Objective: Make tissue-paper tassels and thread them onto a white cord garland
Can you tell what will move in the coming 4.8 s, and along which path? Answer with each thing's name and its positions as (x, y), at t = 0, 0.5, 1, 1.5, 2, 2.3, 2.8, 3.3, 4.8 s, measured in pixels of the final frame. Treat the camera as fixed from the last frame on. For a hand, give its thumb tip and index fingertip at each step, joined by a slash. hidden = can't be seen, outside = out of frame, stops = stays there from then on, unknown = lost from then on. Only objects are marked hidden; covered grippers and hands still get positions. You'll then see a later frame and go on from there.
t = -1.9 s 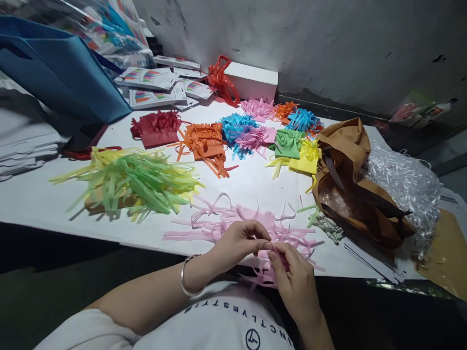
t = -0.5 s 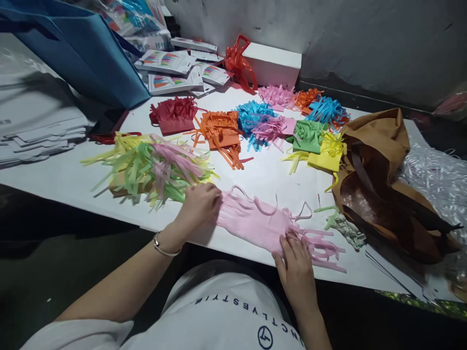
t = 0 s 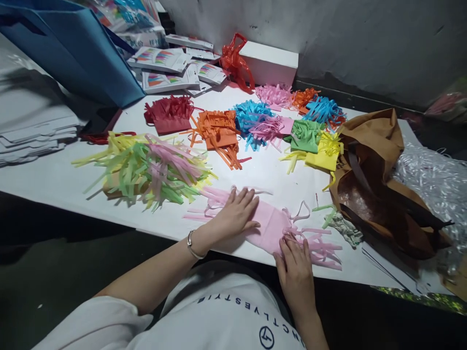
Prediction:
pink fringed tissue sheet: (269, 226) (261, 228) (268, 236) (264, 234) (268, 230) stops
left hand: (262, 229)/(263, 203) (249, 253)/(257, 228) (250, 243)/(260, 243) (250, 231)/(252, 234) (255, 216)/(252, 218) (253, 217)/(251, 219) (257, 225)/(259, 218) (250, 224)/(248, 228) (254, 222)/(251, 224)
right hand: (278, 253)/(279, 240) (269, 253)/(260, 245) (317, 254)/(326, 244) (280, 245)/(276, 247) (285, 225)/(285, 221) (287, 224)/(287, 220) (273, 237)/(267, 235) (280, 236)/(278, 238) (284, 227)/(285, 228)

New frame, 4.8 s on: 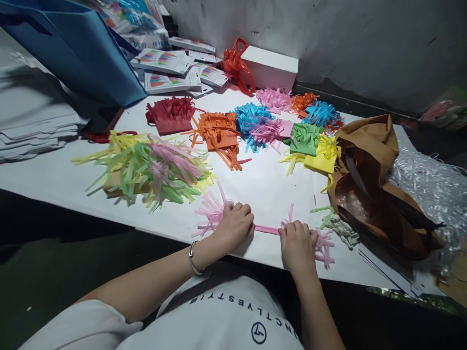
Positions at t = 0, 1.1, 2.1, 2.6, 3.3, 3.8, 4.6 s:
pink fringed tissue sheet: (266, 230) (266, 231) (268, 244) (273, 269) (324, 257) (335, 253) (333, 264)
left hand: (252, 222)/(249, 224) (257, 225)/(255, 228) (270, 240)/(266, 241) (274, 248)/(273, 251) (324, 232)/(317, 237) (340, 192)/(339, 197) (323, 224)/(314, 226)
right hand: (283, 227)/(283, 229) (278, 232)/(276, 236) (275, 236)/(269, 234) (278, 252)/(274, 239) (324, 245)/(313, 242) (336, 240)/(324, 239) (328, 245)/(319, 244)

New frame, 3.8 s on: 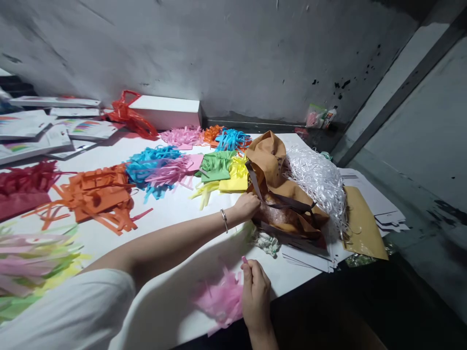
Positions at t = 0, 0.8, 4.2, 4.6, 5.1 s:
pink fringed tissue sheet: (225, 295) (185, 331) outside stops
stack of folded blue fringed tissue: (150, 165) (150, 165) (109, 208) (132, 317) (137, 327)
left hand: (255, 207)/(256, 213) (197, 271)/(199, 273) (45, 191)/(55, 191) (112, 293)/(136, 257) (117, 299)/(136, 265)
right hand: (249, 266)/(241, 270) (227, 284)/(221, 287) (181, 286)/(173, 283) (112, 313)/(136, 276) (145, 298)/(153, 288)

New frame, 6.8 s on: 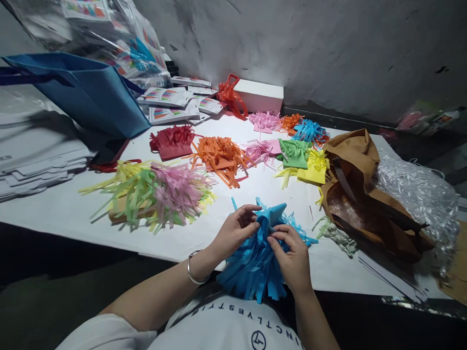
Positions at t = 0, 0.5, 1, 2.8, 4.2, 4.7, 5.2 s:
stack of folded blue fringed tissue: (261, 248) (260, 252) (259, 250) (244, 134) (246, 138) stops
blue fringed tissue sheet: hidden hidden hidden (307, 251) (326, 244) (265, 235) (264, 235)
left hand: (263, 224)/(261, 210) (266, 229)/(264, 206) (260, 232)/(272, 215) (264, 147)/(260, 142) (301, 275)/(306, 274) (229, 213)/(227, 202) (255, 252)/(258, 254)
right hand: (272, 237)/(269, 240) (274, 236)/(270, 239) (274, 233)/(278, 211) (340, 253)/(328, 239) (373, 237)/(359, 218) (280, 252)/(271, 241) (277, 261)/(271, 253)

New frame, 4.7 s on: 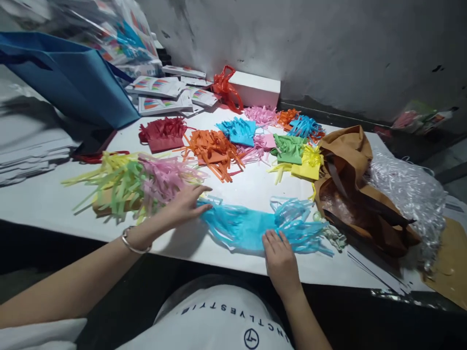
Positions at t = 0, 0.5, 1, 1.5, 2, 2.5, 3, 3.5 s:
left hand: (218, 207)/(218, 196) (244, 247)/(248, 248) (246, 250)/(248, 250) (246, 249)/(249, 250) (242, 248)/(248, 250) (250, 233)/(249, 236) (249, 220)/(246, 221) (248, 232)/(249, 234)
right hand: (270, 247)/(262, 236) (266, 255)/(260, 248) (270, 255)/(266, 254) (269, 253)/(264, 257) (265, 250)/(261, 251) (271, 239)/(268, 239) (264, 234)/(261, 228) (260, 238)/(257, 233)

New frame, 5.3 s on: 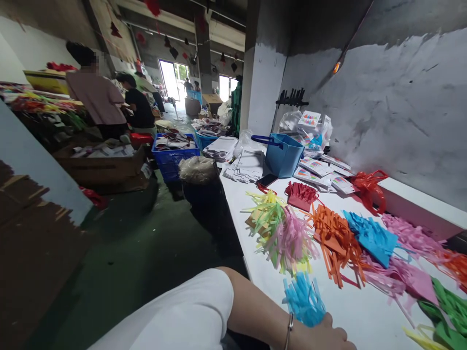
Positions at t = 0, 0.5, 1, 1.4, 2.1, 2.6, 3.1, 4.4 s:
blue fringed tissue sheet: (310, 303) (332, 347) outside outside outside hidden hidden hidden

